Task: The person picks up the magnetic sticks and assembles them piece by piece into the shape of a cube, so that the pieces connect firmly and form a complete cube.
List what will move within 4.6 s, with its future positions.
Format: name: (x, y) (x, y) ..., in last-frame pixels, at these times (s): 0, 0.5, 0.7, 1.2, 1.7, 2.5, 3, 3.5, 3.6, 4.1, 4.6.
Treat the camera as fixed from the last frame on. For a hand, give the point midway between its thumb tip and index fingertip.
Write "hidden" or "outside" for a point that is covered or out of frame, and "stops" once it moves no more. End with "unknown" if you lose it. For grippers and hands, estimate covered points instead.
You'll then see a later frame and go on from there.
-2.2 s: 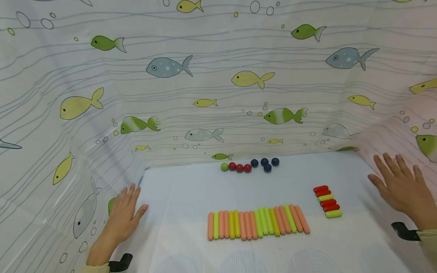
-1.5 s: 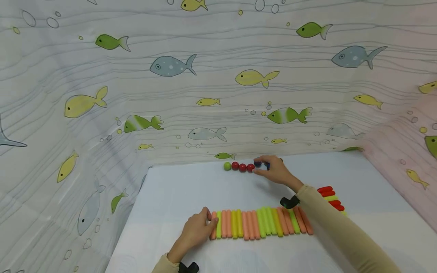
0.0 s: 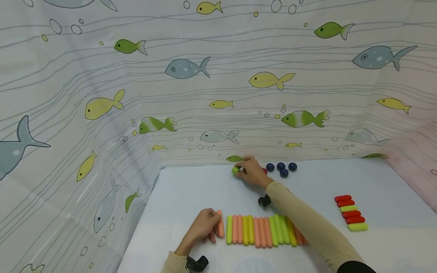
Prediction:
green magnetic ball: (236, 171) (233, 176) (233, 177) (234, 177) (232, 178) (232, 179) (232, 178) stops
long pink magnetic stick: (221, 224) (226, 202) (229, 196) (231, 193) (232, 193) (231, 193) (232, 193) (230, 191) stops
red magnetic ball: hidden hidden hidden hidden hidden (255, 172) (255, 172) (249, 181) (246, 186) (233, 201) (230, 201)
left hand: (216, 220) (222, 200) (225, 195) (227, 192) (229, 188) (230, 188) (229, 188) stops
right hand: (232, 171) (229, 177) (229, 178) (230, 179) (228, 178) (249, 171) (250, 173) (245, 183) (242, 188) (231, 202) (227, 203)

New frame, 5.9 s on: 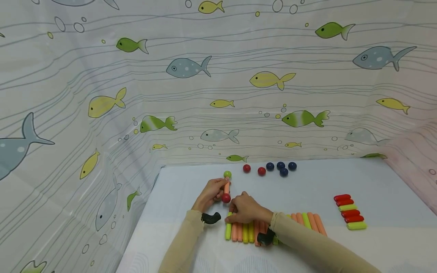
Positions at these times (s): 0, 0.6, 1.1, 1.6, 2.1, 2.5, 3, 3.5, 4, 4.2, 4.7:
long lime magnetic stick: (229, 227) (232, 214) (247, 179) (244, 175) (242, 175) (241, 175) stops
right hand: (225, 219) (231, 204) (249, 177) (246, 176) (243, 175) (243, 176) (244, 177) (244, 177) (244, 163) (242, 167) (249, 170)

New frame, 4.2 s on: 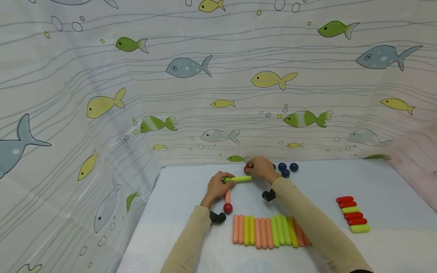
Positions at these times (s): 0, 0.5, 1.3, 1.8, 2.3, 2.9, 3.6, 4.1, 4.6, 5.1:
red magnetic ball: (248, 169) (254, 171) (255, 178) stops
long pink magnetic stick: (236, 229) (236, 229) (236, 229) (236, 229) (234, 230) (232, 224) (236, 221) (234, 217) (234, 215) (234, 212)
right hand: (243, 167) (250, 171) (252, 180) (247, 198) (229, 225) (229, 225) (233, 222) (229, 220) (230, 216) (226, 213)

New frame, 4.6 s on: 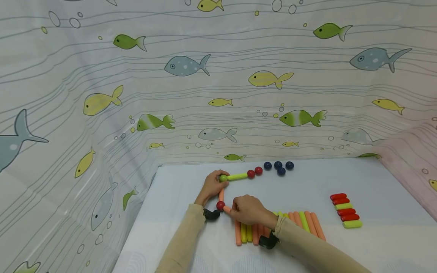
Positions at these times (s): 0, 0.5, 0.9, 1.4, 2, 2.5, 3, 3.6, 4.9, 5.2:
long pink magnetic stick: (231, 212) (231, 210) (230, 209) (235, 201) (255, 183) (254, 187) stops
left hand: (225, 180) (225, 180) (225, 180) (224, 180) (225, 180) (225, 180) (220, 178) (218, 180) (236, 172) (244, 173)
right hand: (227, 213) (223, 210) (225, 211) (229, 203) (251, 184) (250, 184) (249, 185) (248, 185) (253, 182) (256, 169)

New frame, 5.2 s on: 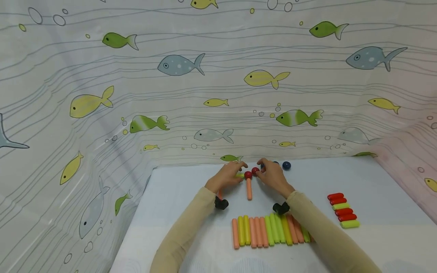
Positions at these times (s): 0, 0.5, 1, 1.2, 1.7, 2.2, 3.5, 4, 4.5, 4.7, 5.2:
red magnetic ball: (255, 171) (259, 176) (260, 200) (255, 202) (251, 200) (252, 201) hidden (252, 201) stops
long pink magnetic stick: (236, 234) (236, 234) (236, 234) (236, 234) (236, 234) (236, 234) (236, 234) (235, 237) (228, 222) (235, 203) (233, 203)
left hand: (241, 174) (246, 178) (246, 184) (246, 184) (246, 183) (246, 183) (215, 205) stops
right hand: (253, 170) (254, 178) (256, 203) (251, 206) (248, 205) (248, 205) (232, 220) (226, 236) (227, 221) (234, 206) (234, 204)

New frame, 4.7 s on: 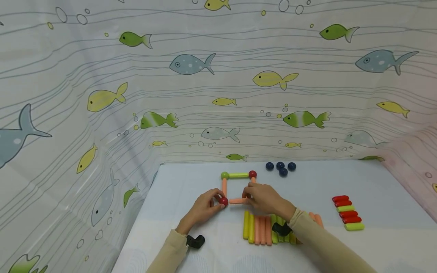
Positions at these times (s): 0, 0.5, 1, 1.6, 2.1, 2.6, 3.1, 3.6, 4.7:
short red magnetic stick: (341, 199) (341, 199) (341, 199) (341, 199) (341, 199) (340, 199) (333, 191) (257, 185) (231, 193)
right hand: (239, 203) (239, 202) (241, 202) (246, 203) (280, 187) (338, 197) (331, 192) (256, 185) (229, 192)

